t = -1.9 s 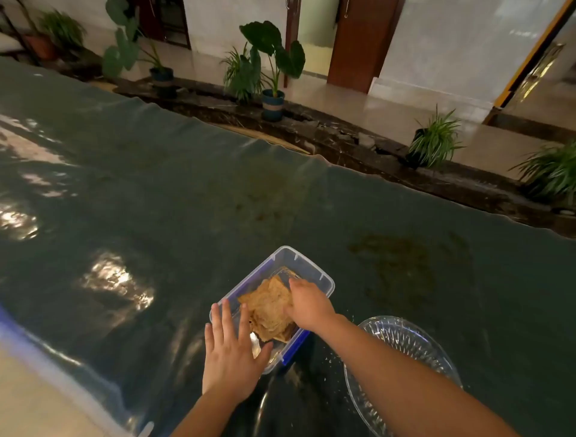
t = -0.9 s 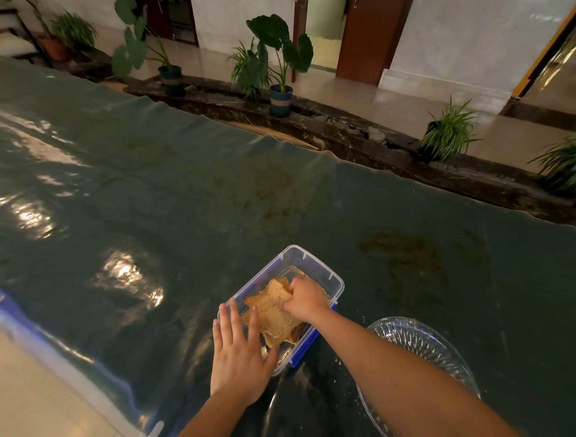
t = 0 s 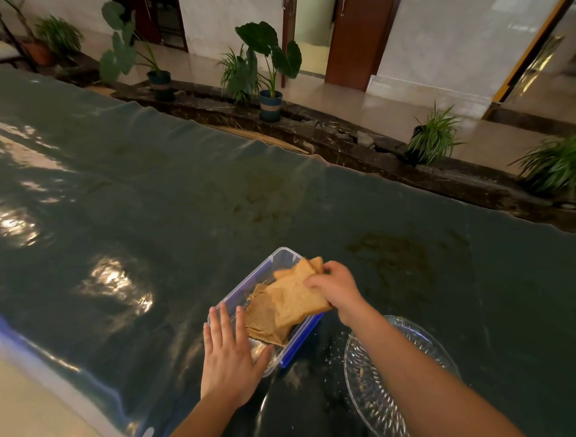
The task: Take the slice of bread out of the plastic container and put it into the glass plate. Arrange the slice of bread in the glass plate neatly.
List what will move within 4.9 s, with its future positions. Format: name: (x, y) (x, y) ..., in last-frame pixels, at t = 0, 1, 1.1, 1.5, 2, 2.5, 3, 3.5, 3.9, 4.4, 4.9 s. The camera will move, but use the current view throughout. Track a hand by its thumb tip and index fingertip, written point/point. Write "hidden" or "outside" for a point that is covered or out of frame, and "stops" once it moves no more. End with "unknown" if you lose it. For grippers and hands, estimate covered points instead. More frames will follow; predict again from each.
stack of bread slices: (297, 293) (401, 371) (400, 371) (409, 355) (409, 355) (409, 355) (409, 355) (409, 355) (409, 355) (409, 355) (419, 332)
stack of bread slices: (264, 317) (264, 317) (264, 317) (264, 317) (262, 309) (266, 305) (387, 327) (431, 408) (449, 416) (465, 405) (467, 373)
left hand: (271, 342)/(236, 307) (269, 342)/(238, 307) (269, 341)/(238, 307) (267, 341)/(238, 308) (267, 339)/(239, 307) (267, 339)/(238, 309) (265, 340)/(237, 308) (263, 340)/(241, 309) (326, 357)/(324, 335) (388, 354)/(384, 347) (398, 346)/(384, 327)
right hand: (308, 283)/(316, 273) (415, 362)/(418, 351) (404, 347)/(413, 331) (282, 292)/(282, 275) (272, 318)/(281, 295) (265, 310)/(273, 294) (374, 325)/(384, 317) (413, 409)/(426, 401) (437, 396)/(445, 393) (420, 362)/(420, 365) (423, 345)/(431, 344)

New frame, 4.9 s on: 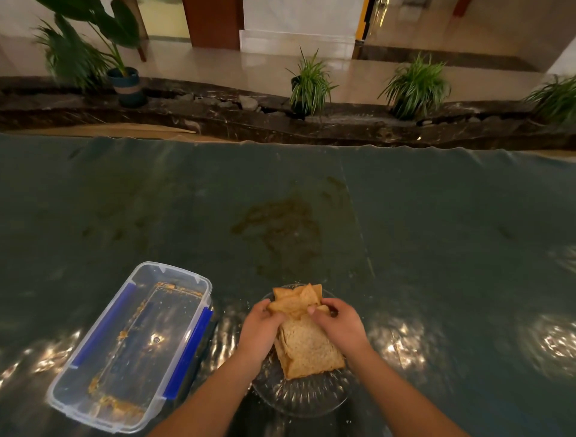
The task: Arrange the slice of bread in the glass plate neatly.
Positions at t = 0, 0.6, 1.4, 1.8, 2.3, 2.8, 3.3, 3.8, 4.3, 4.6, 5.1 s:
stack of bread slices: (296, 300) (299, 303) (300, 311) (300, 311) (300, 313) (303, 309) (309, 314) stops
stack of bread slices: (307, 347) (306, 348) (311, 385) (309, 386) (311, 390) (307, 387) (307, 396) (306, 395) (311, 378) (317, 355) (325, 336)
slice of bread: hidden hidden hidden hidden hidden hidden hidden hidden (276, 400) (278, 369) (279, 347)
left hand: (287, 318)/(275, 302) (297, 345)/(277, 297) (293, 375)/(283, 325) (292, 351)/(288, 330) (291, 347)/(290, 333) (288, 345)/(288, 326) (289, 358)/(283, 335) (290, 373)/(281, 362) (280, 372)/(273, 355) (278, 353)/(271, 333) (261, 333)/(249, 317)
right hand: (308, 307)/(320, 299) (306, 340)/(324, 313) (313, 375)/(328, 353) (310, 372)/(327, 346) (312, 351)/(325, 340) (311, 357)/(323, 332) (318, 370)/(331, 353) (315, 392)/(331, 381) (325, 373)/(332, 357) (335, 347)/(335, 334) (343, 328)/(346, 317)

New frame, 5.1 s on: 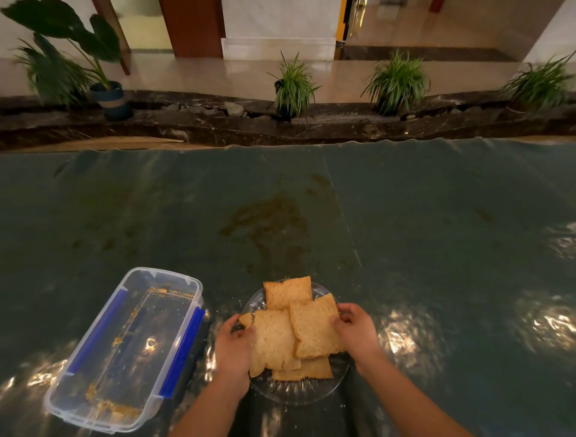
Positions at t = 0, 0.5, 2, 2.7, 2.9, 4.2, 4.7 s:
slice of bread: (272, 341) (274, 339) (274, 346) (277, 334) (277, 333) (272, 327) (272, 331)
left hand: (253, 328)/(242, 314) (266, 339)/(242, 311) (281, 377)/(266, 326) (282, 366)/(266, 329) (278, 361)/(265, 324) (269, 335)/(256, 322) (268, 338)/(258, 340)
right hand: (333, 318)/(335, 307) (311, 298)/(302, 279) (308, 377)/(312, 336) (322, 348)/(325, 333) (320, 349)/(317, 333) (315, 348)/(322, 322) (326, 336)/(332, 311)

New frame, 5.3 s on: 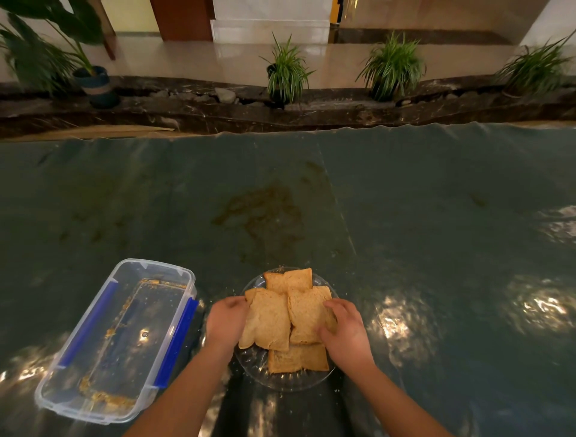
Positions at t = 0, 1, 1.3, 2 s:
left hand: (244, 305)/(254, 306) (254, 326)/(246, 308) (256, 334)/(252, 319) (275, 354)/(271, 326)
right hand: (319, 326)/(325, 303) (326, 323)/(328, 302) (325, 321)/(328, 299) (296, 305)/(309, 280)

